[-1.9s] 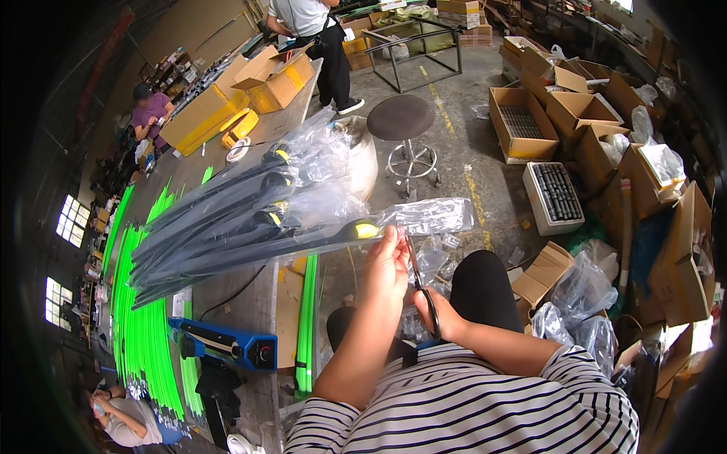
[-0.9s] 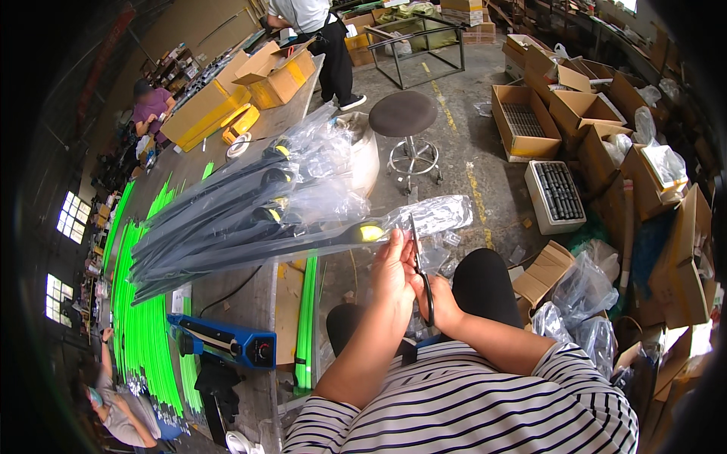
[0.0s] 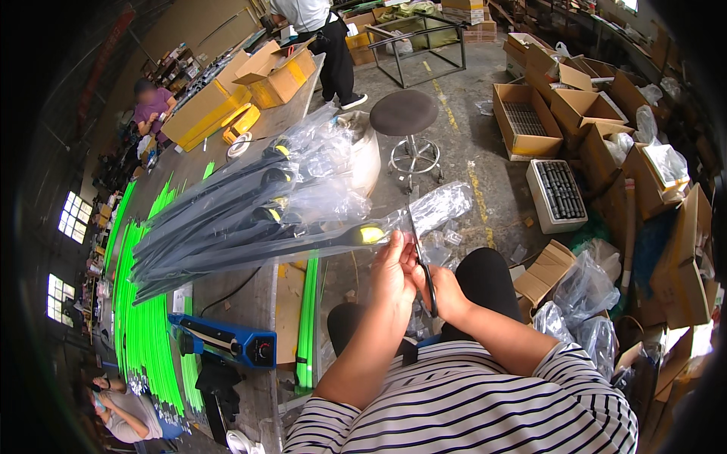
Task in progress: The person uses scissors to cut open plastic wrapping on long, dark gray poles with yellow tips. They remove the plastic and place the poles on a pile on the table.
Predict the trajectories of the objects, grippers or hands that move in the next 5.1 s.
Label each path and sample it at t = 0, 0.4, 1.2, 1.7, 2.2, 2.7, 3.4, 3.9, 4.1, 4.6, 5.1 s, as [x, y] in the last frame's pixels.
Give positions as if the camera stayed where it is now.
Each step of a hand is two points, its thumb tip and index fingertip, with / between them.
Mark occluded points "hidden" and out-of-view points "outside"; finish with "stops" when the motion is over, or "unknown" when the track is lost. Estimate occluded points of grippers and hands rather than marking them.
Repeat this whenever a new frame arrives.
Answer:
black-handled scissors: [423, 263] [435, 252] [452, 281] [463, 272] [438, 265] [420, 291] [454, 279] [465, 279] [469, 281] [471, 280] [456, 286]
plastic-sleeved gray pole with yellow tip: [268, 253] [267, 253] [179, 262] outside outside hidden hidden hidden hidden hidden hidden
plastic-sleeved gray pole with yellow tip: hidden hidden hidden hidden hidden [210, 268] [210, 268] [212, 266] [214, 267] [214, 270] [234, 276]
left hand: [395, 234]/[403, 238] [399, 236]/[405, 236] [326, 239]/[341, 251] outside outside [319, 422]/[314, 412] [284, 233]/[295, 239] [279, 231]/[294, 244] [284, 230]/[292, 244] [286, 238]/[301, 241] [331, 239]/[339, 223]
right hand: [412, 270]/[423, 288] [426, 255]/[428, 280] [452, 263]/[453, 285] [454, 248]/[458, 270] [428, 254]/[437, 272] [419, 276]/[423, 299] [455, 268]/[456, 293] [465, 273]/[464, 296] [468, 274]/[467, 296] [471, 275]/[469, 297] [454, 288]/[457, 309]

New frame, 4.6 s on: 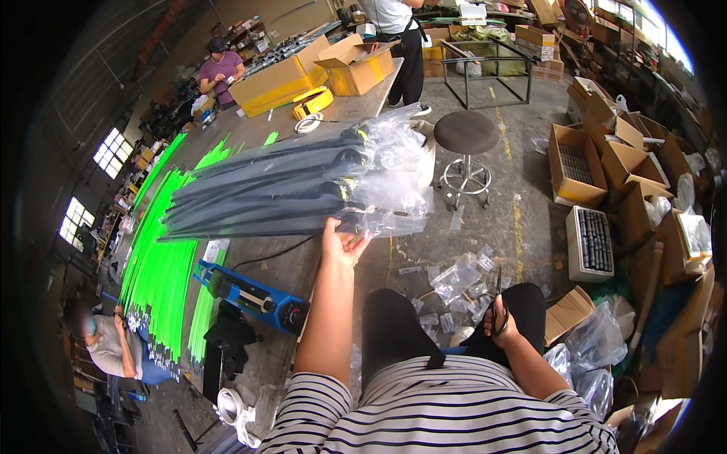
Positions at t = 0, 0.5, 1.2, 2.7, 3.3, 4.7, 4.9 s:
black-handled scissors: [499, 302] [485, 304] [471, 294] [479, 283] [488, 280] [447, 287] [439, 290]
plastic-sleeved gray pole with yellow tip: [257, 232] [283, 238] [331, 239] [334, 245] [316, 251] outside hidden
left hand: [339, 218]/[351, 225] [389, 227]/[399, 215] [441, 225]/[445, 213] [440, 234]/[452, 222] [441, 236]/[448, 229] outside outside
right hand: [500, 296]/[493, 317] [483, 305]/[480, 326] [464, 296]/[461, 304] [469, 287]/[478, 302] [478, 279]/[477, 296] [441, 274]/[443, 290] [440, 278]/[443, 297]

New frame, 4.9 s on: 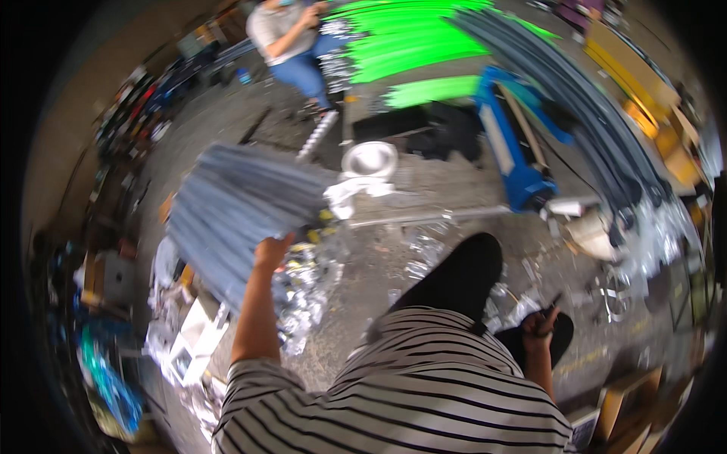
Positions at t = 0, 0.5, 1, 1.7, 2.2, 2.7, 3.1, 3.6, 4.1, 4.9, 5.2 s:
black-handled scissors: [548, 314] [546, 321] [542, 309] [553, 355] [551, 366] [580, 358] [582, 311] [606, 287] [611, 285] [616, 282] [619, 281]
plastic-sleeved gray pole with yellow tip: hidden hidden hidden [576, 115] [595, 125] [603, 131] stops
left hand: [295, 234]/[281, 250] [366, 269]/[361, 268] [414, 296]/[412, 288] [627, 169]/[608, 180] [633, 199]/[627, 218] [641, 291]/[639, 295] [635, 255]/[631, 255] [633, 258]/[629, 258] stops
right hand: [558, 311]/[542, 321] [561, 317]/[541, 325] [554, 307]/[532, 315] [564, 355]/[544, 353] [559, 367]/[539, 367] [578, 360]/[556, 360] [582, 311]/[561, 310] [610, 281]/[587, 285] [610, 279]/[590, 288] [618, 277]/[597, 286] [621, 274]/[598, 285]

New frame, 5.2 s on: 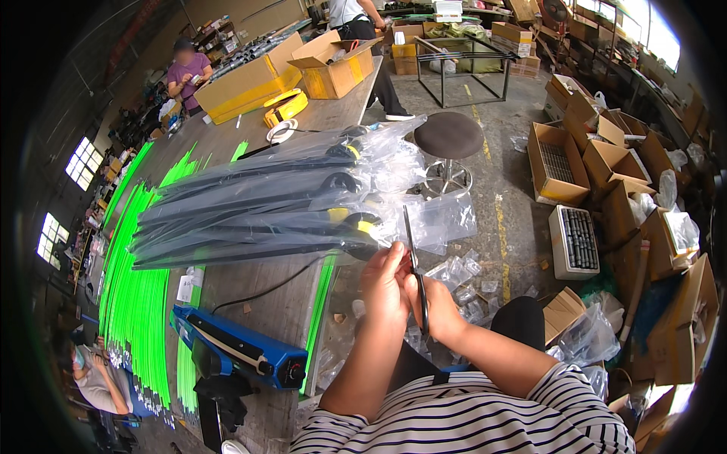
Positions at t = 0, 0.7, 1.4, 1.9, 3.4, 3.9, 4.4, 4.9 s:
black-handled scissors: [416, 272] [414, 268] [475, 295] [488, 317] [470, 303] [471, 299] [468, 315] [490, 315]
plastic-sleeved gray pole with yellow tip: [245, 245] [245, 246] [235, 246] [215, 256] outside outside hidden hidden
plastic-sleeved gray pole with yellow tip: hidden hidden hidden hidden hidden hidden [212, 284] [238, 220]
left hand: [397, 246]/[399, 250] [397, 247]/[397, 250] [347, 217]/[346, 224] [325, 198]/[328, 200] outside outside [267, 435]/[257, 427] [281, 187]/[283, 198]
right hand: [406, 279]/[411, 297] [406, 275]/[408, 293] [476, 291]/[473, 315] [494, 303]/[488, 325] [477, 281]/[477, 304] [469, 285]/[471, 305] [468, 302]/[467, 322] [496, 300]/[487, 321]

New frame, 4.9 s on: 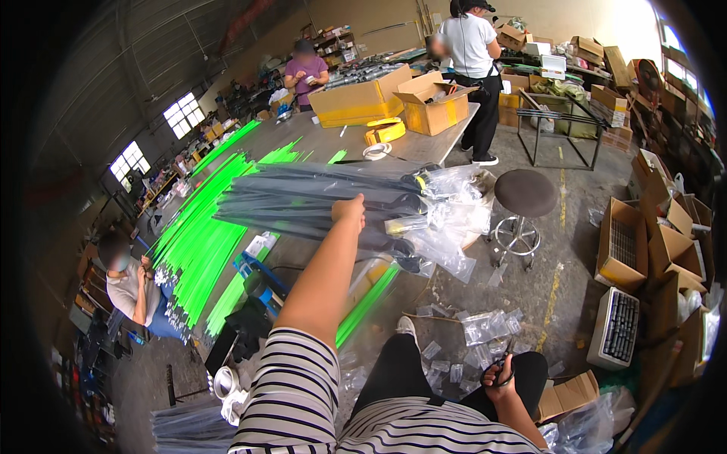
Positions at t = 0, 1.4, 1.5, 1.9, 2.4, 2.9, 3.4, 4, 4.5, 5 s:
black-handled scissors: [503, 365] [597, 320] [604, 318] [493, 367] [472, 354] [481, 347] [486, 344] [486, 341] [497, 338] [502, 351]
plastic-sleeved gray pole with yellow tip: [320, 209] [334, 240] [332, 240] [321, 230] [321, 234] [326, 240] [327, 241] [328, 243] [331, 244] [170, 302]
left hand: [363, 195]/[362, 205] [365, 243]/[362, 233] [361, 240]/[358, 232] [350, 234]/[346, 226] [351, 238]/[347, 228] [356, 246]/[353, 236] [357, 248]/[354, 237] [356, 250]/[353, 238] [358, 254]/[355, 240] [193, 319]/[192, 309]
right hand: [513, 354]/[498, 371] [549, 306]/[562, 319] [560, 304]/[572, 323] [481, 360]/[495, 369] [471, 376]/[457, 356] [467, 363]/[468, 346] [481, 368]/[477, 361] [466, 364]/[476, 360] [480, 355]/[483, 358] [513, 335]/[500, 355]

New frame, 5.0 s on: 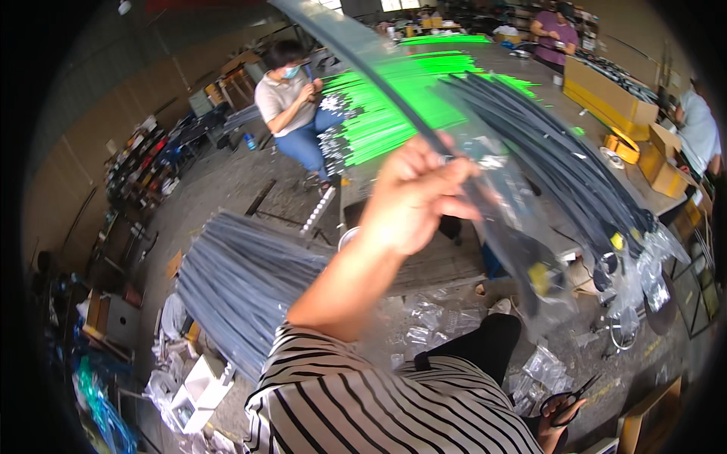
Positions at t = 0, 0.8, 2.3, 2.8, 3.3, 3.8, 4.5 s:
black-handled scissors: [568, 403] [550, 399] [548, 414] [589, 410] [662, 411] [584, 394] [609, 383]
plastic-sleeved gray pole with yellow tip: [420, 125] [256, 262] hidden hidden hidden hidden hidden
plastic-sleeved gray pole with yellow tip: hidden hidden [588, 146] [634, 168] [614, 203] [604, 209] [604, 236]
left hand: [460, 166]/[460, 155] [297, 278]/[295, 285] [620, 185]/[617, 190] [654, 217]/[656, 218] [641, 257]/[641, 244] [631, 243]/[633, 233] [630, 272]/[629, 258]
right hand: [585, 399]/[565, 404] [571, 385]/[554, 392] [560, 411]/[542, 411] [591, 401]/[579, 400] [652, 386]/[647, 404] [576, 403]/[570, 391] [607, 390]/[591, 385]

